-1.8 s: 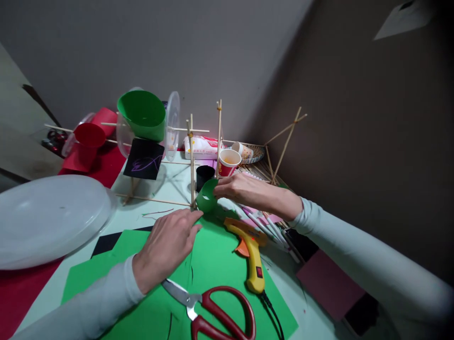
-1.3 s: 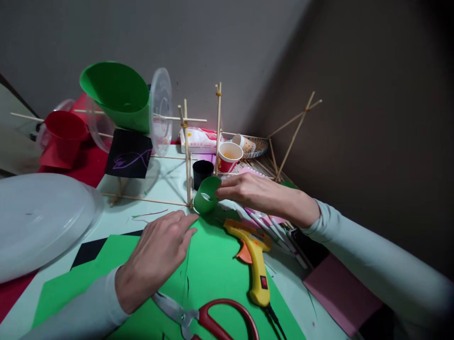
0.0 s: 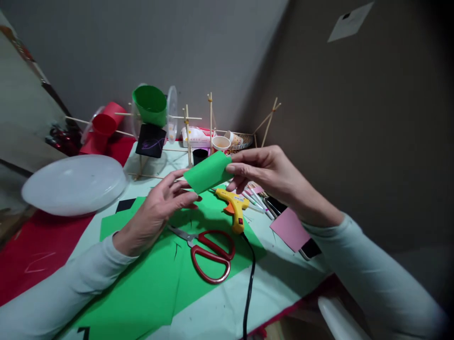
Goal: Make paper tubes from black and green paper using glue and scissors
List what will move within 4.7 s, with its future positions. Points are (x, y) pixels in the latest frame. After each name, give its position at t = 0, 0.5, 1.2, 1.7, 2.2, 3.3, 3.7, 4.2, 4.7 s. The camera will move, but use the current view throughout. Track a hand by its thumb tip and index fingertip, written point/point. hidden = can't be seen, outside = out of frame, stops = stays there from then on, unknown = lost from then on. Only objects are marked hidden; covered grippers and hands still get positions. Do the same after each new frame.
small green paper tube: (208, 173) (185, 211) (187, 214) (186, 221) (181, 219) (179, 223) (179, 220) (176, 219) (169, 219)
left hand: (200, 191)/(195, 173) (166, 218)/(165, 217) (167, 223)/(163, 225) (171, 222)/(166, 220) (165, 217)/(160, 213) (166, 222)/(157, 223) (167, 219)/(158, 223) (164, 221)/(156, 215) (161, 221)/(152, 209)
right hand: (223, 168)/(223, 176) (197, 204)/(203, 210) (204, 197)/(209, 205) (195, 215)/(204, 218) (193, 220)/(199, 223) (184, 234)/(193, 232) (186, 225)/(195, 229) (184, 226)/(196, 231) (186, 228)/(201, 242)

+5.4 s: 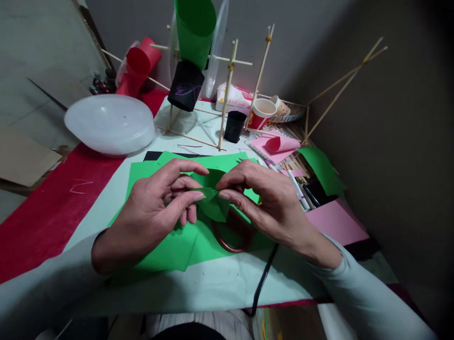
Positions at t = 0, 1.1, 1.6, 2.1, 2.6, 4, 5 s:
small green paper tube: (215, 195) (215, 199) (216, 199) (216, 205) (213, 203) (206, 177) (205, 175)
left hand: (209, 192)/(209, 176) (206, 203)/(216, 205) (207, 200)/(211, 202) (201, 199)/(212, 194) (202, 201)/(214, 192) (190, 171)/(185, 171) (207, 189)/(198, 182)
right hand: (220, 196)/(220, 198) (224, 200)/(215, 199) (226, 199)/(215, 202) (232, 199)/(219, 219) (215, 209)/(212, 209) (226, 183)/(230, 189) (219, 188)/(229, 192)

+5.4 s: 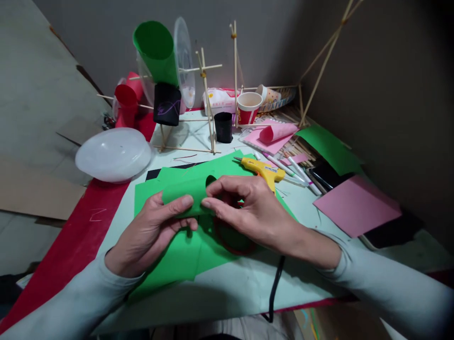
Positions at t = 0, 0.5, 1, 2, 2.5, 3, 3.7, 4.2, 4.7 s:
small green paper tube: (190, 195) (187, 190) (191, 191) (174, 177) (148, 168) (137, 169) (139, 169) (150, 171) (159, 177)
yellow hot glue gun: (264, 171) (264, 171) (264, 171) (264, 171) (263, 174) (268, 174) (252, 119) (258, 149) (263, 179)
left hand: (201, 199)/(194, 194) (190, 192)/(177, 193) (188, 196)/(180, 194) (163, 178)/(162, 174) (148, 180)/(139, 162) (138, 164)/(127, 161) (148, 163)/(150, 165) (165, 171)/(155, 179) (170, 177)/(163, 194)
right hand: (202, 201)/(209, 207) (198, 203)/(200, 200) (204, 203)/(206, 213) (236, 150)/(230, 150) (262, 178)/(274, 173) (269, 183)/(275, 172) (244, 154)/(245, 141) unknown

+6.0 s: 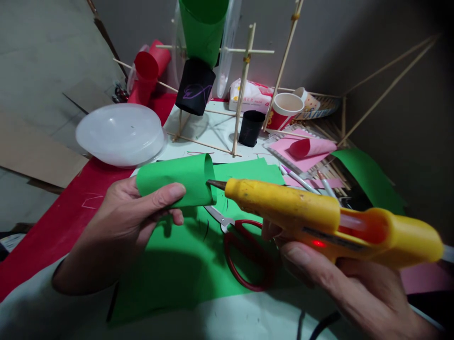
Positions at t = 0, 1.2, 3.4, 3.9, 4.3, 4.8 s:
small green paper tube: (177, 181) (177, 180) (170, 175) (180, 186) (170, 173) (151, 166)
yellow hot glue gun: (325, 223) (321, 222) (312, 232) (317, 220) (329, 177) (302, 203)
left hand: (195, 191)/(180, 209) (187, 197)/(175, 208) (184, 177)/(168, 196) (211, 197)/(182, 205) (184, 174)/(174, 166) (158, 162)/(138, 156)
right hand: (282, 253)/(265, 233) (285, 262)/(268, 243) (282, 271)/(272, 263) (282, 256)/(256, 244) (319, 183)/(287, 207) (303, 187)/(285, 213)

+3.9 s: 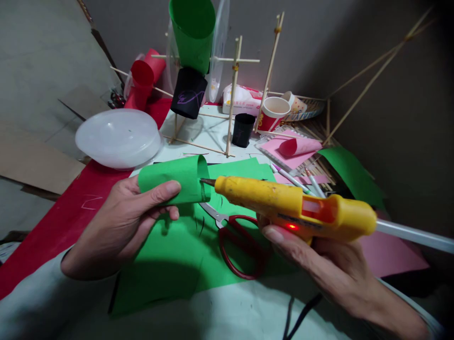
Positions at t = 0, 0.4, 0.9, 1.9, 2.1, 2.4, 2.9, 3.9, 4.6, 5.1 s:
small green paper tube: (175, 181) (167, 172) (150, 164) (191, 196) (192, 196) (193, 196) (195, 192) (204, 196) stops
yellow hot glue gun: (297, 208) (307, 171) (289, 196) (291, 204) stops
left hand: (203, 189)/(178, 199) (180, 171)/(171, 165) (156, 161)/(137, 156) (195, 191)/(190, 190) (190, 192)/(192, 189) (183, 184)/(190, 190) (165, 174)/(195, 171) (178, 176)/(205, 177) (181, 180)/(207, 180) (184, 182)/(208, 179)
right hand: (265, 239)/(244, 230) (295, 174)/(271, 198) (289, 181)/(273, 206) (213, 217)/(216, 225) (211, 216)/(214, 226) (210, 216)/(215, 227) (220, 210)/(228, 230) (229, 218)/(228, 232) (227, 223)/(228, 238) (213, 225)/(224, 236)

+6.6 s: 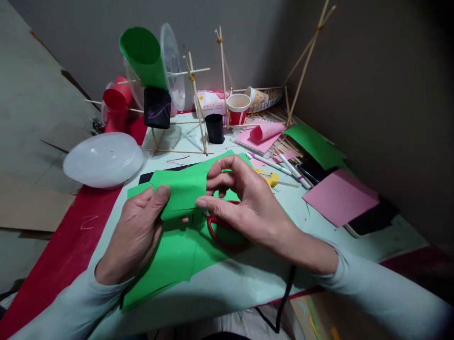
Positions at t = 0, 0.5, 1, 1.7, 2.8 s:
small green paper tube: (182, 192) (186, 195) (185, 186) (152, 183) (162, 181)
left hand: (180, 184)/(185, 187) (185, 192)/(179, 209) (187, 197)/(173, 181) (162, 191)/(157, 183) (137, 193)/(122, 164)
right hand: (192, 202)/(213, 181) (194, 206)/(215, 173) (193, 199)/(212, 167) (208, 178)/(215, 167) (179, 197)/(181, 197)

